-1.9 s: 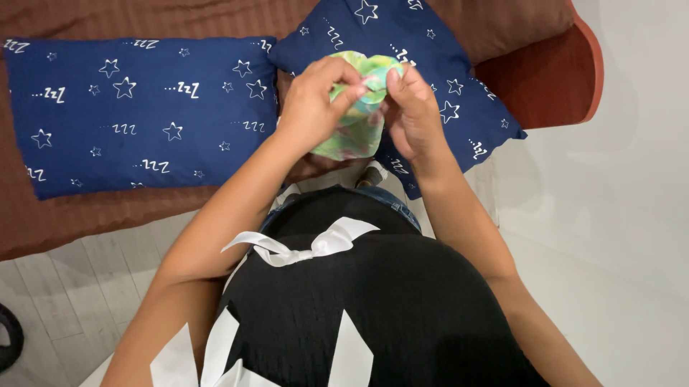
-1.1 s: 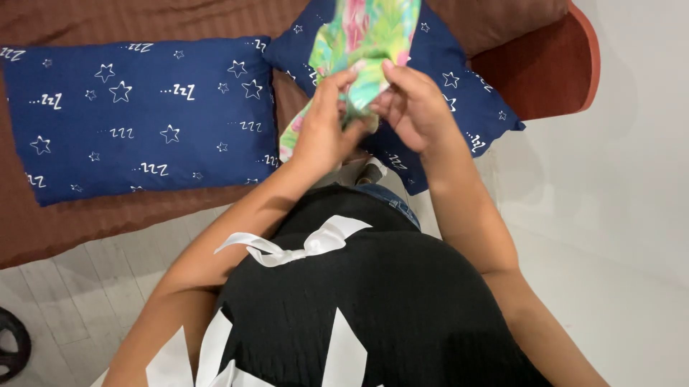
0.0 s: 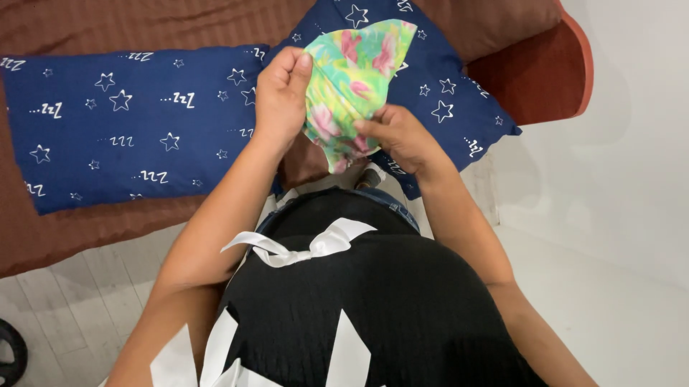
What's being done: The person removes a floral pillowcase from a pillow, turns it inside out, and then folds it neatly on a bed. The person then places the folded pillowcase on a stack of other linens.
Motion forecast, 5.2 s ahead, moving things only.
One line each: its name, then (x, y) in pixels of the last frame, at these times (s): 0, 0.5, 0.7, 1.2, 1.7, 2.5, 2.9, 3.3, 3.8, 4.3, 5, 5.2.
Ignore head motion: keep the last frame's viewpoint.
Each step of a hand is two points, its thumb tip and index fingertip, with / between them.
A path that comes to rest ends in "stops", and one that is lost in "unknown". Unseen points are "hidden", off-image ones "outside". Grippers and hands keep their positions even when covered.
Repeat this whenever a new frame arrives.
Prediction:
green floral pillowcase: (350, 88) (350, 85) (346, 86) (349, 86) (345, 83) (349, 121) (361, 111) (368, 70) (384, 62) (395, 57) (374, 67) (372, 64)
left hand: (307, 56)/(316, 70) (350, 91)/(344, 84) (345, 92)/(344, 94) (341, 91)/(349, 95) (341, 90)/(339, 103) (368, 111)/(364, 109) (362, 84)/(364, 74) (363, 131)/(351, 113) (331, 40)/(337, 47) (363, 100)/(362, 73) (338, 55)/(353, 61) (347, 63)/(354, 45)
right hand: (362, 117)/(354, 107) (375, 89)/(376, 92) (374, 89)/(369, 91) (373, 93)/(365, 100) (394, 85)/(370, 78) (381, 95)/(366, 96) (358, 97)/(353, 101) (406, 36)/(382, 47) (360, 125)/(376, 95) (389, 78)/(370, 85) (356, 103)/(400, 40) (373, 74)/(371, 62)

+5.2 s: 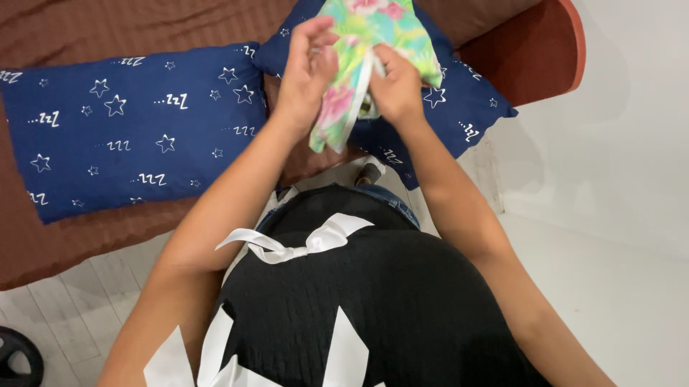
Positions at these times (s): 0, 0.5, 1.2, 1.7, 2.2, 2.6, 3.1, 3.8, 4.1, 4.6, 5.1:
green floral pillowcase: (361, 56) (375, 69) (367, 74) (352, 79) (361, 74) (357, 69) stops
left hand: (333, 55)/(340, 38) (338, 105)/(345, 99) (278, 30)/(342, 35) (316, 65)/(330, 61) (331, 77)/(347, 74) (329, 74)/(327, 81) (327, 81)/(324, 88) (309, 59)/(308, 69) (305, 58)/(306, 67) (340, 92)/(320, 73) (351, 107)/(340, 100)
right hand: (362, 67)/(359, 55) outside (333, 113)/(337, 100) (353, 84)/(357, 71) (342, 102)/(336, 98) (343, 95)/(348, 95) (341, 92)/(343, 97) (359, 92)/(359, 95) (356, 91)/(355, 93) (353, 93)/(353, 94) (360, 90)/(358, 93)

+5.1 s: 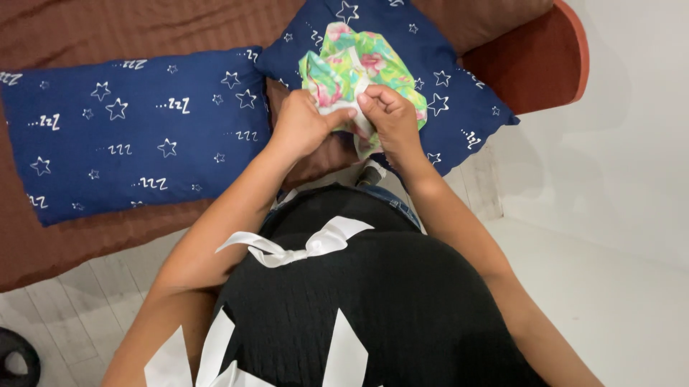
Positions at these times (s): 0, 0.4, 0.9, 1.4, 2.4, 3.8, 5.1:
green floral pillowcase: (358, 75) (361, 75) (361, 80) (361, 75) (342, 113) (340, 117) (312, 88)
left hand: (353, 114)/(341, 106) (357, 113)/(334, 118) (349, 108)/(350, 100) (357, 107)/(344, 98) (322, 117)/(333, 104) (352, 102)/(338, 86) (128, 6)/(138, 17)
right hand: (362, 96)/(360, 99) (363, 100)/(362, 102) (382, 86)/(377, 93) (364, 88)/(366, 103) (343, 61)/(342, 59) (366, 79)/(365, 89) (416, 96)/(429, 91)

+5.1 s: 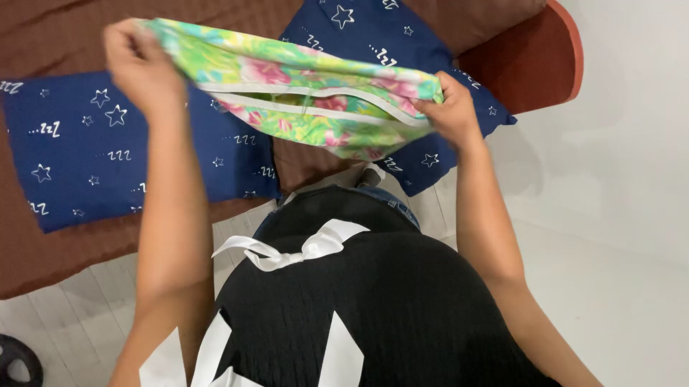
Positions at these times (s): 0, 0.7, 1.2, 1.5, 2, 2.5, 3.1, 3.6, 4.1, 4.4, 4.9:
green floral pillowcase: (307, 95) (347, 93) (344, 99) (346, 106) (347, 107) (350, 106) (377, 87) (353, 91) (349, 84) (338, 81) (344, 89)
left hand: (126, 20)/(136, 29) (354, 98)/(350, 105) (350, 104)/(344, 108) (346, 99)/(343, 106) (353, 104)/(344, 108) (367, 119)/(372, 97) (336, 86)/(326, 63) (320, 63)/(329, 48) (351, 101)/(357, 81) (399, 87)/(397, 61) outside/(290, 15)
right hand: (411, 101)/(422, 95) (365, 107)/(364, 104) (378, 104)/(357, 106) (362, 111)/(354, 116) (380, 101)/(367, 108) (382, 95)/(359, 93) (411, 62)/(385, 64) (376, 134)/(380, 105) (402, 107)/(407, 105) (386, 121)/(383, 99) (416, 134)/(413, 131)

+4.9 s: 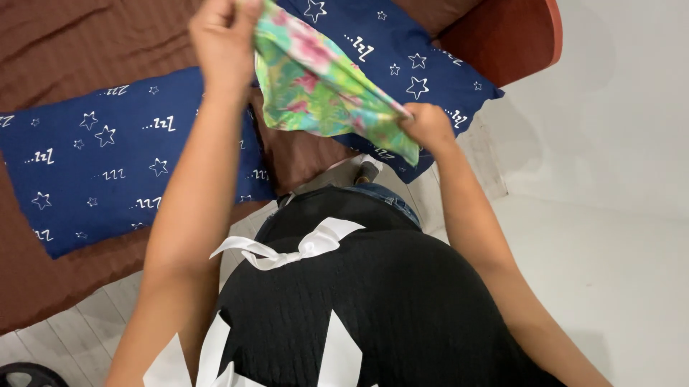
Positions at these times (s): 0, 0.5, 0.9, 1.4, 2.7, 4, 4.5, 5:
green floral pillowcase: (321, 84) (332, 89) (306, 123) (252, 138) (67, 151) (141, 157) (140, 151) (133, 151)
left hand: outside/(254, 16) (210, 32)/(210, 46) (224, 109)/(220, 102) (171, 209)/(174, 199) outside (183, 141)/(171, 118) (58, 143)/(45, 133) (68, 145)/(35, 135)
right hand: (401, 122)/(398, 119) (459, 107)/(460, 109) (429, 150)/(420, 148) (330, 110)/(326, 116) (231, 95)/(233, 86) (188, 130)/(203, 110) (104, 172)/(96, 147) (187, 105)/(198, 84)

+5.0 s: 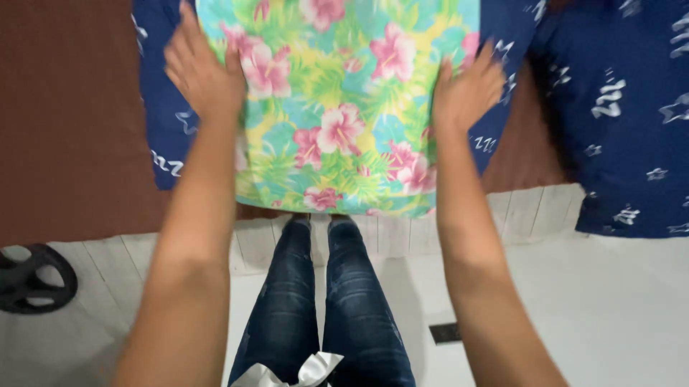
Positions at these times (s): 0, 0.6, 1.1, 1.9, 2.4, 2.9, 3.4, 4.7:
green floral pillowcase: (339, 102) (374, 125) outside (354, 107) (358, 95) (355, 84) (330, 87) (326, 97)
left hand: (239, 46)/(197, 9) outside/(133, 3) outside (216, 66)/(203, 53) outside unknown
right hand: (445, 61)/(493, 42) (642, 62)/(613, 57) outside (481, 128)/(476, 132) (523, 69)/(516, 79) (515, 32)/(536, 17) (441, 54)/(460, 21) (458, 49)/(471, 31)

